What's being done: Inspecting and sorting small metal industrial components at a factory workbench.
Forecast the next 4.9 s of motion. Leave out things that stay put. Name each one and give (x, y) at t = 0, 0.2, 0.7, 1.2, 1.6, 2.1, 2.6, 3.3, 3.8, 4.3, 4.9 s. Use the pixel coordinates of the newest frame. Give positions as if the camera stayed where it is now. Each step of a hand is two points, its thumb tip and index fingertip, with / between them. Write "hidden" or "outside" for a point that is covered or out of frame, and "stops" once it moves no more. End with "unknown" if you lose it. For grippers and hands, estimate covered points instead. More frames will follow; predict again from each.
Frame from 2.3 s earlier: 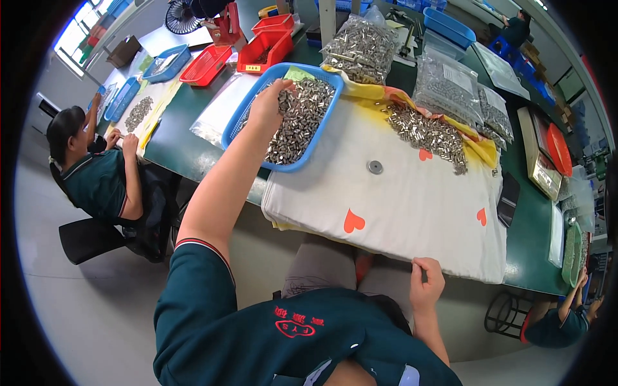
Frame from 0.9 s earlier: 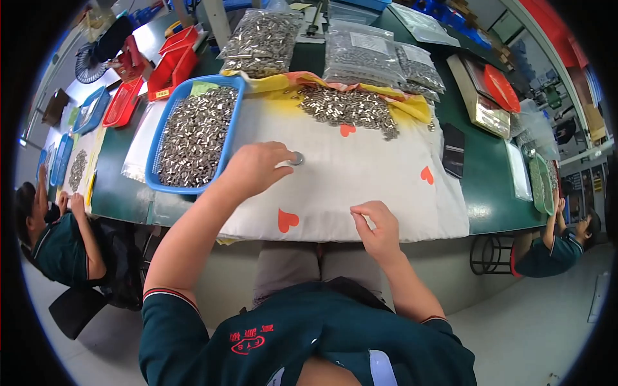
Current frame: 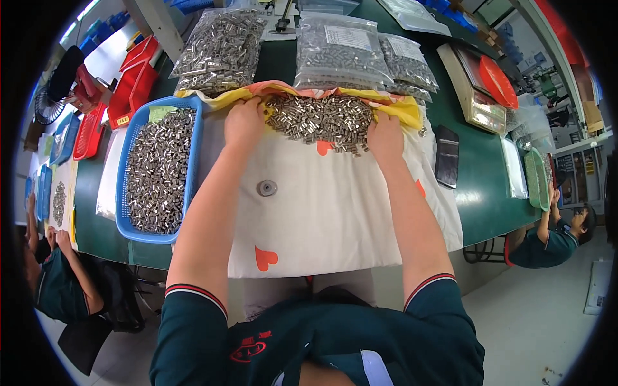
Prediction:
pile of small metal sleeves: (319, 120) (323, 119) (314, 125) (319, 127) (324, 125) (324, 125) (314, 126) (319, 136) (323, 128) stops
left hand: (260, 105)/(257, 101) (281, 103)/(274, 102) (293, 105)/(290, 105) (280, 113)/(278, 111) (280, 97)/(282, 80) (272, 76)/(272, 73) (267, 72)/(267, 67) (304, 128)/(290, 129) (289, 103)/(288, 81) (285, 101)/(279, 99) (291, 127)/(286, 113)
right hand: (373, 122)/(379, 113) (364, 116)/(371, 112) (339, 114)/(338, 108) (356, 116)/(356, 113) (367, 100)/(370, 95) (376, 92)/(378, 91) (351, 119)/(352, 111) (336, 120)/(344, 110) (369, 109)/(367, 94) (372, 110)/(374, 107) (370, 130)/(379, 119)

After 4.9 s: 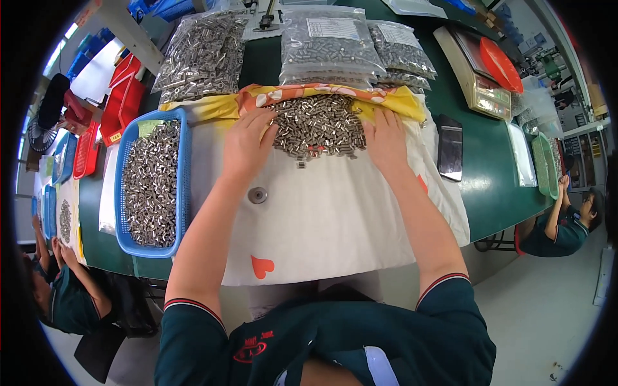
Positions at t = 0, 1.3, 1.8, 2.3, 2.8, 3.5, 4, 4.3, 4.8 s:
round metal ring gauge: (257, 195) (257, 195) (255, 196) (266, 173) (300, 177) (302, 191) (301, 181) (301, 184) (303, 191)
small metal sleeve: hidden hidden hidden hidden (291, 173) (289, 190) hidden hidden hidden
left hand: (279, 129)/(273, 115) (263, 205)/(261, 184) (258, 204)/(259, 190) (267, 178)/(270, 157) (298, 184)/(304, 163) (301, 196)/(310, 180) (298, 186)/(306, 170) (300, 190)/(307, 170) (303, 197)/(310, 182)
right hand: (365, 124)/(374, 111) (341, 144)/(337, 130) (316, 161)/(315, 160) (319, 155)/(313, 152) (313, 183)/(312, 178) (317, 193)/(312, 184) (322, 174)/(319, 169) (317, 182)/(312, 178) (313, 188)/(317, 183)

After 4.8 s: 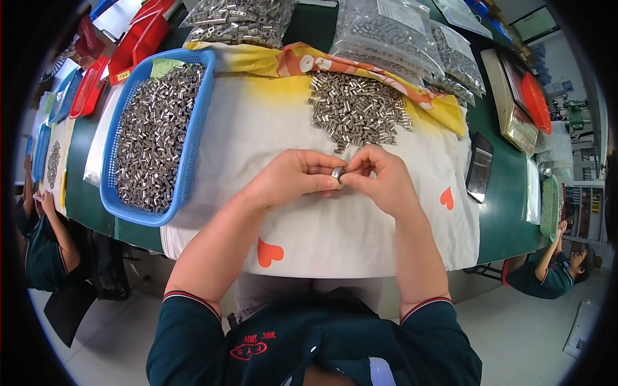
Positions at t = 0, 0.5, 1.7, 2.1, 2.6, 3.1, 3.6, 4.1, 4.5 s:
round metal ring gauge: (338, 176) (336, 179) (339, 174) (340, 168) (337, 164) (340, 180) (336, 165) stops
small metal sleeve: (344, 174) hidden (345, 197) stops
small metal sleeve: hidden hidden (360, 152) (347, 160) (343, 163) (330, 192) (318, 222) stops
small metal sleeve: hidden hidden hidden hidden hidden hidden (345, 158) (339, 164) (336, 199)
left hand: (334, 183)/(343, 168) (332, 187)/(344, 170) (337, 184)/(342, 166) (336, 175)/(341, 157) (334, 172)/(339, 155) (341, 190)/(344, 172) (334, 172)/(337, 154) stops
right hand: (348, 175)/(353, 171) (346, 159)/(341, 152) (368, 152)/(366, 148) (354, 165)/(353, 160) (350, 168)/(351, 161) (359, 150)/(355, 143) (355, 163)/(354, 159) (347, 169)/(347, 162) (360, 157)/(359, 151)

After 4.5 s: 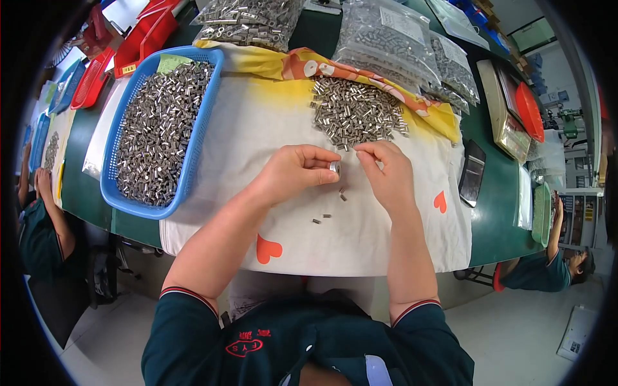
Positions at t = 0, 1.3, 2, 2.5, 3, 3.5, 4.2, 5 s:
round metal ring gauge: (335, 169) (335, 164) (340, 170) (335, 158) (332, 166) (337, 171) (334, 162) (341, 183)
small metal sleeve: hidden (341, 164) (332, 200) stops
small metal sleeve: hidden hidden hidden (340, 159) (337, 167) (287, 195) stops
small metal sleeve: hidden hidden hidden hidden hidden hidden (338, 163) (323, 208)
left hand: (333, 175)/(337, 160) (335, 173)/(337, 155) (339, 181)/(342, 164) (332, 165)/(337, 148) (333, 177)/(334, 159) (333, 182)/(338, 166) (334, 173)/(334, 154) (338, 196)/(347, 178)
right hand: (358, 159)/(357, 154) (346, 168)/(346, 162) (352, 151)/(354, 149) (346, 166)/(345, 158) (344, 174)/(347, 171) (344, 148)/(343, 144) (346, 169)/(346, 163) (342, 159)/(341, 153)

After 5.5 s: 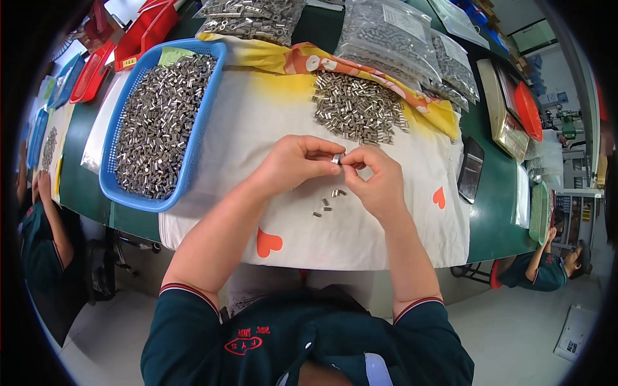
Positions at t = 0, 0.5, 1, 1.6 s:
round metal ring gauge: (338, 159) (343, 169) (329, 141) (340, 152)
small metal sleeve: (343, 159) (300, 211) stops
left hand: (337, 169)/(342, 153) (340, 177)/(345, 161) (327, 149)/(331, 133) (337, 161)/(344, 144)
right hand: (346, 167)/(346, 162) (359, 144)/(360, 142) (350, 143)/(349, 141) (353, 147)/(354, 141)

